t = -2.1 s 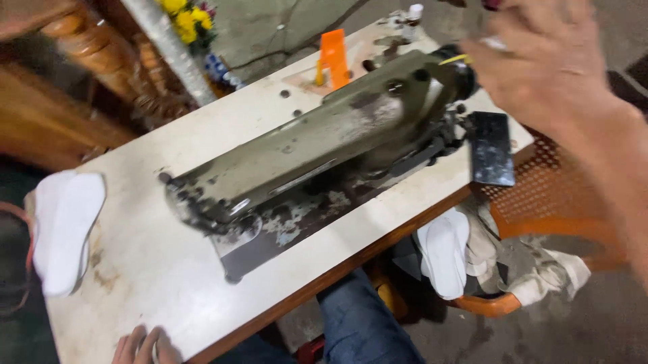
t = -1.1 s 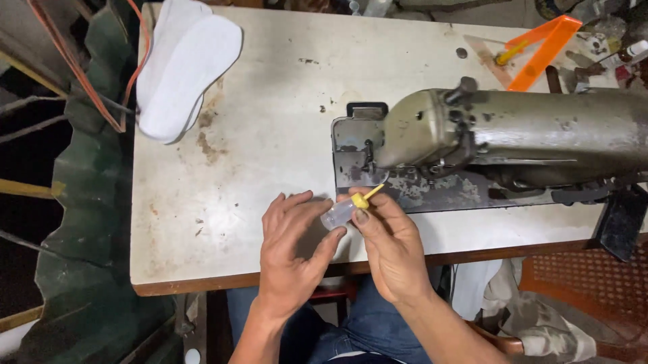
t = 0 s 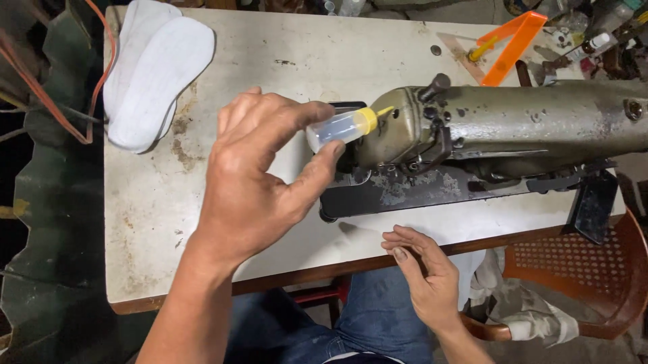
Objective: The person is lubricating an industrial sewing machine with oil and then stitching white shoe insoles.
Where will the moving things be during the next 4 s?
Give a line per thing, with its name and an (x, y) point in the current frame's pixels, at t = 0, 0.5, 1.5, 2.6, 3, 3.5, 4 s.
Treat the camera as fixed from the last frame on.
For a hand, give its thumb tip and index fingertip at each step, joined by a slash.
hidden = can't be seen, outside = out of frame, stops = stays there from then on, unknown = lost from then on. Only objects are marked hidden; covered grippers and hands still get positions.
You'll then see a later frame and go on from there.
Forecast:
small oil bottle with yellow nozzle: (342, 127) (349, 113) (325, 166) (345, 190) (348, 193) (370, 190) (373, 193)
left hand: (338, 145)/(330, 118) (340, 119)/(333, 92) (320, 184)/(310, 161) (344, 201)/(338, 193) (346, 205)/(341, 197) (370, 191)/(366, 192) (367, 197)/(373, 196)
right hand: (397, 253)/(395, 230) (400, 252)/(398, 230) (402, 253)/(398, 231) (414, 287)/(417, 273) (415, 283)/(416, 269) (417, 279)/(419, 266) (422, 278)/(421, 263)

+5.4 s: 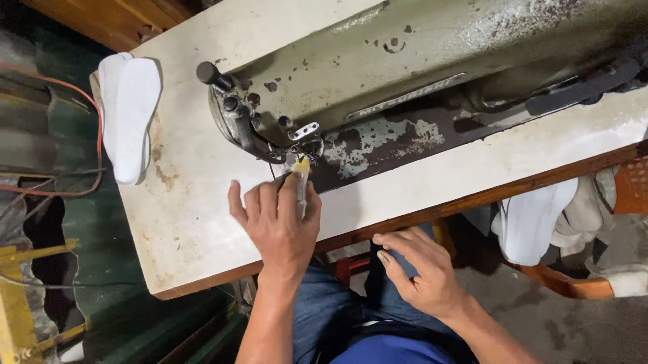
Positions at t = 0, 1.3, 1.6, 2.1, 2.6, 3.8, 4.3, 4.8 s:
small oil bottle with yellow nozzle: (301, 180) (333, 166) (326, 150) (315, 154) (317, 153) hidden hidden hidden
left hand: (301, 180)/(297, 180) (295, 209)/(277, 192) (296, 209)/(279, 195) (295, 209)/(282, 199) (295, 208)/(283, 200) (305, 206)/(283, 195) (303, 207)/(282, 195) (294, 214)/(279, 197)
right hand: (382, 255)/(377, 241) (332, 168)/(331, 157) (340, 145)/(343, 147) (329, 146)/(317, 147) (327, 149)/(319, 147) unknown

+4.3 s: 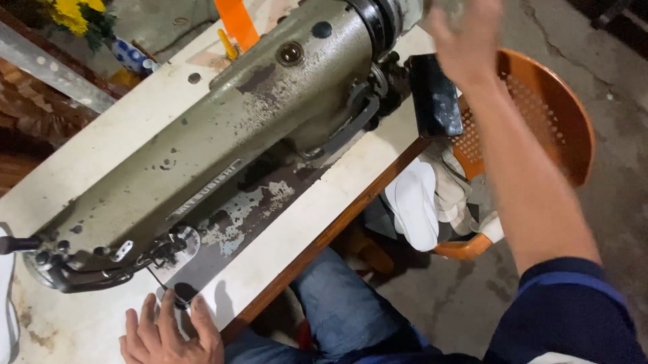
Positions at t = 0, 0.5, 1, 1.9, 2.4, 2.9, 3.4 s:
stained beige rag: (492, 226) (492, 226) (510, 206) (364, 324) (530, 157) (489, 208) (489, 208)
left hand: (193, 298)/(170, 296) (184, 309)/(165, 300) (181, 307)/(162, 299) (361, 315)/(344, 331) (306, 315)/(306, 305) (229, 352)/(230, 340) outside

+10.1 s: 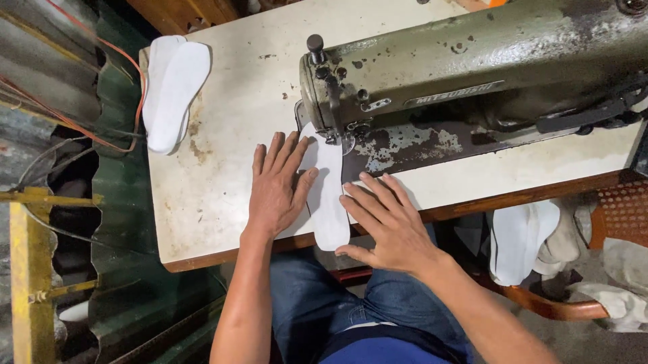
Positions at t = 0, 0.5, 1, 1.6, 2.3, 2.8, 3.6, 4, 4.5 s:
white shoe insole: (326, 188) (326, 182) (328, 174) (329, 165) (327, 156) (327, 151) (327, 144) stops
left hand: (318, 170)/(307, 140) (318, 177)/(310, 150) (322, 177)/(308, 143) (324, 179)/(310, 145) (327, 179)/(314, 147) (329, 180)/(316, 146) (323, 169)/(313, 140) (310, 142)/(310, 117) (312, 140)/(316, 116)
right hand: (335, 250)/(337, 199) (341, 238)/(341, 198) (343, 233)/(345, 195) (342, 225)/(346, 189) (339, 212)/(342, 179) (339, 205)/(342, 175) (341, 193)/(353, 168) (335, 188)/(349, 162) (335, 179)/(350, 161)

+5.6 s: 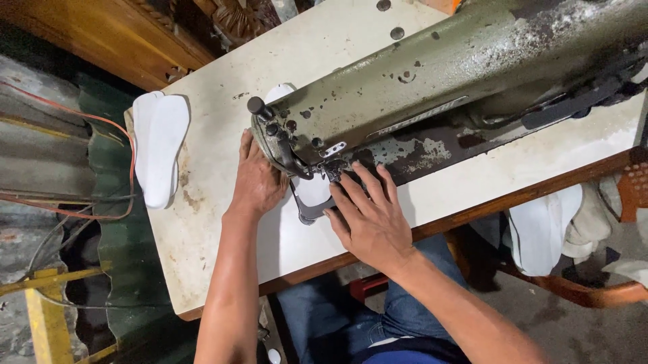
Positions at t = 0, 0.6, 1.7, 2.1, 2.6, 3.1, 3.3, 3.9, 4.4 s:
white shoe insole: (303, 167) (299, 163) (269, 156) (267, 170) (270, 196) (292, 226) (308, 232) (331, 227) (329, 224)
left hand: (293, 163)/(287, 136) (283, 158)/(285, 131) (276, 162)/(268, 140) (269, 186)/(259, 163) (266, 228)/(254, 204) (299, 280)/(277, 254) (325, 297)/(305, 275) (339, 287)/(337, 273) (340, 280)/(330, 260)
right hand: (326, 210)/(331, 189) (326, 212)/(329, 186) (327, 212)/(330, 185) (331, 211)/(332, 186) (335, 211)/(335, 187) (339, 211)/(332, 183) (343, 212)/(332, 187) (354, 206)/(342, 193) (355, 207)/(342, 194)

